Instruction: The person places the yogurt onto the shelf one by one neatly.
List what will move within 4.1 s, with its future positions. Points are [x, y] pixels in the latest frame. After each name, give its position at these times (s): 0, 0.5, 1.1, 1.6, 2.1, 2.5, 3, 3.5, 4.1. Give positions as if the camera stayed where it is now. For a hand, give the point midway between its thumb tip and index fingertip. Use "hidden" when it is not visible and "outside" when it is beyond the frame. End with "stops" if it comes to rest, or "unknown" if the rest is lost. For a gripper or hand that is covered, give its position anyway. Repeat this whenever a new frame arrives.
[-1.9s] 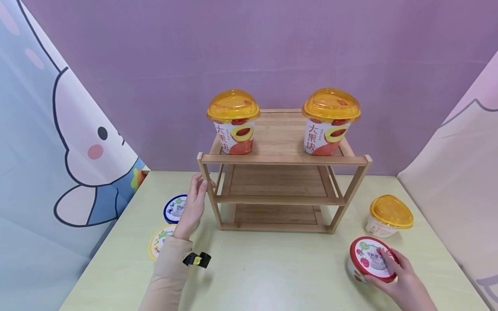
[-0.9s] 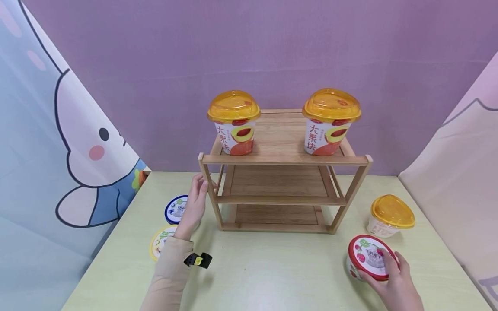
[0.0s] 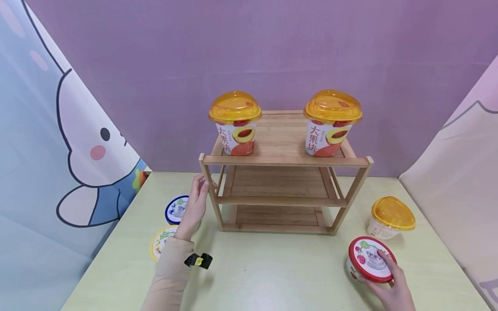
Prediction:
red-lidded strawberry yogurt cup: [370, 261] [369, 260] [360, 249] [341, 234] [316, 219] [295, 209] [271, 197] [256, 188] [247, 181]
right hand: [370, 265] [372, 264] [364, 251] [345, 237] [319, 222] [298, 213] [273, 199] [257, 187] [248, 171]

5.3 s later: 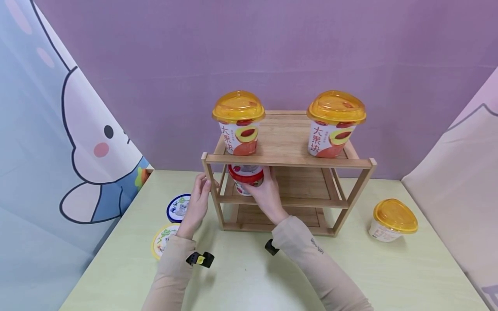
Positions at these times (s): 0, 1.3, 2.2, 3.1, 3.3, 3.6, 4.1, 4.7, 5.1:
right hand: [249, 168] [272, 188] [327, 210] [379, 218] [384, 216] [385, 212] [382, 210] [382, 216] [387, 217]

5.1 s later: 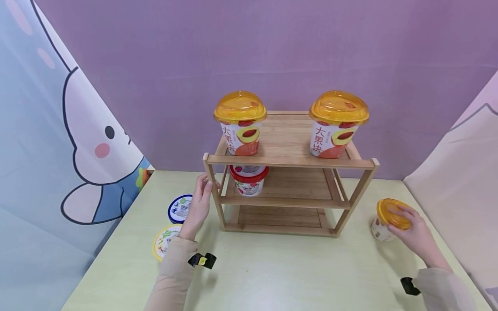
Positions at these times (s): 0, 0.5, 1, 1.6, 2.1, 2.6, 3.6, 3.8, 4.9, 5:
right hand: [389, 218] [392, 218] [385, 207] [385, 210] [390, 217] [391, 220] [386, 203] [387, 204] [389, 216] [390, 215]

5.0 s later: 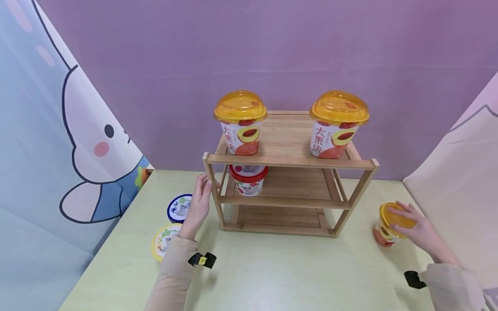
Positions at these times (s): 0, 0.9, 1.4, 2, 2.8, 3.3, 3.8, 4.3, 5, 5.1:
peach yogurt cup with orange domed lid: [394, 224] [395, 224] [395, 225] [393, 224] [392, 224] [393, 224] [392, 224] [396, 220] [403, 216] [402, 216]
right hand: [389, 216] [392, 216] [393, 220] [393, 219] [401, 217] [397, 220] [396, 221] [399, 219] [409, 217] [410, 218]

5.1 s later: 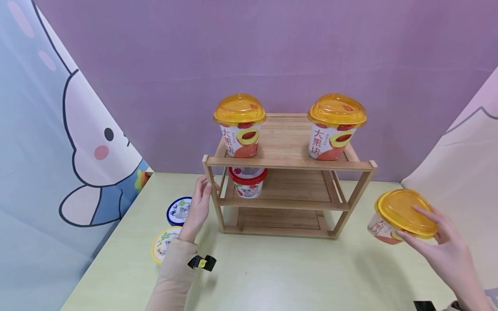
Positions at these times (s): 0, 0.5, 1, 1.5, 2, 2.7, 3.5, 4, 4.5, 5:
peach yogurt cup with orange domed lid: [401, 217] [390, 214] [361, 208] [339, 201] [331, 194] [323, 189] [318, 183] stops
right hand: [408, 218] [398, 221] [368, 214] [344, 202] [334, 192] [326, 182] [320, 171] [318, 170] [318, 170] [322, 173]

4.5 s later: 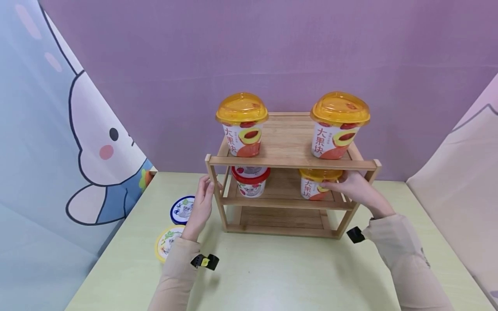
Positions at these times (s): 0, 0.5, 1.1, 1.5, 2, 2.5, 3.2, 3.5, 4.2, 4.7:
left hand: [212, 180] [213, 180] [213, 179] [212, 179] [212, 179] [213, 180] [212, 180] [213, 178] [202, 185] [189, 202]
right hand: [321, 169] [325, 173] [337, 189] [354, 196] [379, 191] [374, 187] [362, 184] stops

